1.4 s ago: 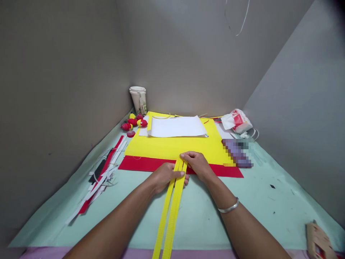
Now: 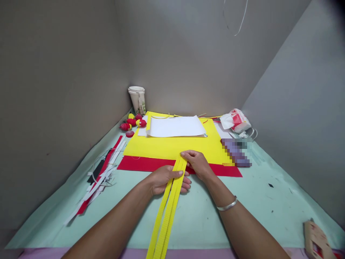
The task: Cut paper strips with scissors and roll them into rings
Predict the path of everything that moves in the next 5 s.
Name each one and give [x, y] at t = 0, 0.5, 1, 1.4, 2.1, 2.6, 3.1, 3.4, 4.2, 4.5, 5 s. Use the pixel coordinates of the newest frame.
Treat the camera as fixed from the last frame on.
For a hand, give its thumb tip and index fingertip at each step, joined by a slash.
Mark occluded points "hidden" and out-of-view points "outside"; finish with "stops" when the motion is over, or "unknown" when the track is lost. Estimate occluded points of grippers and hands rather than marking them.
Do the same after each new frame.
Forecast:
yellow paper strip with white back: [160, 212] [160, 212] [159, 211] [164, 212] [170, 195] [174, 173] [151, 159] stops
yellow paper strip with white back: [167, 212] [167, 212] [167, 211] [171, 212] [174, 197] [177, 174] [161, 156] [159, 155] stops
yellow paper strip with white back: [172, 212] [173, 212] [175, 211] [181, 211] [180, 199] [181, 174] [165, 156] [163, 155] stops
white sheet with yellow underside: [176, 127] [176, 127] [176, 127] [176, 127] [176, 127] [176, 127] [176, 127] [173, 125] [165, 124] [167, 125] [169, 120]
left hand: [186, 172]/[188, 175] [186, 174]/[189, 179] [189, 179]/[190, 179] [188, 189]/[191, 188] [185, 186]/[191, 187] [183, 185]/[187, 188] [171, 165]/[173, 172] [172, 165]/[170, 177] stops
right hand: [182, 153]/[181, 157] [183, 152]/[182, 157] [184, 152]/[183, 155] [185, 150]/[184, 155] [186, 134]/[187, 138] [185, 123]/[186, 128] [180, 138]/[180, 137] [194, 129]/[197, 123] [185, 123]/[184, 125] [182, 131]/[182, 132] [180, 123]/[181, 123]

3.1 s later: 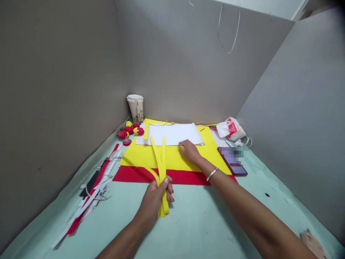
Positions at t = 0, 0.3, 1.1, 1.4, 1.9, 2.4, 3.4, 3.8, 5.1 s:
thin white tape roll: hidden hidden hidden hidden hidden hidden [168, 122] [177, 116] [177, 177]
white sheet with yellow underside: [174, 134] [172, 134] [164, 133] [165, 134] [167, 129] [164, 132] [166, 133] [171, 135] [171, 135]
left hand: [170, 177]/[172, 184] [171, 177]/[168, 189] [170, 176]/[168, 189] [169, 176]/[167, 188] [169, 176]/[167, 189] [168, 176]/[167, 189] [165, 178]/[169, 187] [165, 177]/[168, 187] [175, 180]/[172, 184]
right hand: [179, 147]/[179, 145] [192, 138]/[195, 132] [183, 132]/[182, 133] [181, 139]/[180, 141] [179, 132]/[179, 131] [194, 123]/[197, 122] [169, 126]/[171, 123] [178, 119]/[181, 113] [185, 177]/[182, 171]

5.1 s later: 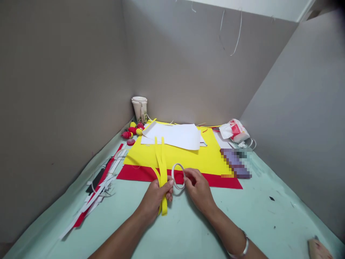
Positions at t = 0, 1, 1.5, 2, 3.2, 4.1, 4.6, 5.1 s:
yellow paper strip with white back: [150, 167] [146, 164] [145, 167] [148, 165] [159, 171] [135, 177] stops
yellow paper strip with white back: [161, 167] [160, 170] [176, 163] [179, 155] stops
yellow paper strip with white back: [164, 167] [163, 170] [178, 161] [182, 155] stops
thin white tape roll: [178, 176] [194, 173] stops
left hand: [176, 179]/[173, 184] [165, 175]/[171, 175] [163, 174]/[170, 172] [170, 187]/[174, 179] [141, 168]/[142, 168] [173, 189]/[179, 187] [172, 189]/[178, 187] [171, 190]/[176, 188]
right hand: [186, 177]/[184, 171] [184, 179]/[183, 177] [177, 182]/[178, 187] [182, 181]/[185, 169] [206, 163]/[200, 164] [178, 184]/[175, 183] [187, 176]/[184, 175] [183, 182]/[184, 175]

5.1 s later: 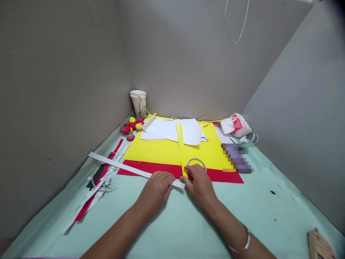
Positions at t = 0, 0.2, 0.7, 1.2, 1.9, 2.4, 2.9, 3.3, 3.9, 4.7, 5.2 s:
yellow paper strip with white back: [136, 171] [136, 168] [143, 171] [148, 177] [152, 180] [164, 174] [143, 175] [178, 179] [128, 194] [132, 191] [132, 190]
yellow paper strip with white back: [181, 150] [179, 148] [172, 149] [171, 149] [163, 149] [160, 157] [159, 157] [162, 150] [166, 149] [187, 142] hidden
yellow paper strip with white back: [183, 150] [181, 147] [175, 144] [174, 145] [173, 140] [172, 141] [172, 141] [171, 140] [170, 140] [176, 142] [176, 142]
left hand: [172, 185]/[177, 183] [172, 184]/[178, 181] [176, 189]/[183, 186] [179, 195]/[182, 192] [184, 198]/[186, 198] [188, 203]/[190, 202] [174, 191]/[173, 194] [210, 221]/[210, 213] [175, 192]/[175, 195] [185, 210]/[189, 194] [172, 202]/[186, 191]
right hand: [184, 177]/[185, 170] [189, 175]/[188, 168] [191, 173]/[191, 168] [193, 171]/[191, 167] [194, 170]/[192, 167] [193, 171]/[192, 167] [196, 171]/[193, 166] [195, 170]/[192, 167] [198, 166]/[195, 163] [206, 164]/[204, 149] unknown

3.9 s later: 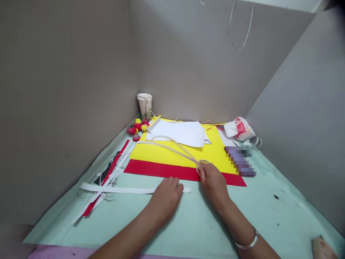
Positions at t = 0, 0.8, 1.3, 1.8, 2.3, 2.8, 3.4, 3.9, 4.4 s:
yellow paper strip with white back: [135, 191] [138, 188] [138, 187] [138, 182] [135, 181] [135, 177] stops
yellow paper strip with white back: [170, 150] [192, 143] hidden hidden hidden [250, 229] [244, 223] [237, 191] [236, 194]
yellow paper strip with white back: [174, 141] [181, 143] stops
left hand: [178, 191]/[179, 194] [188, 209]/[192, 194] [176, 201]/[190, 191] [176, 197]/[186, 193] [172, 203]/[183, 191] [174, 208]/[184, 192] [175, 205]/[185, 191] [175, 208]/[184, 191] [175, 209]/[184, 193]
right hand: [201, 168]/[199, 165] [210, 164]/[208, 151] unknown

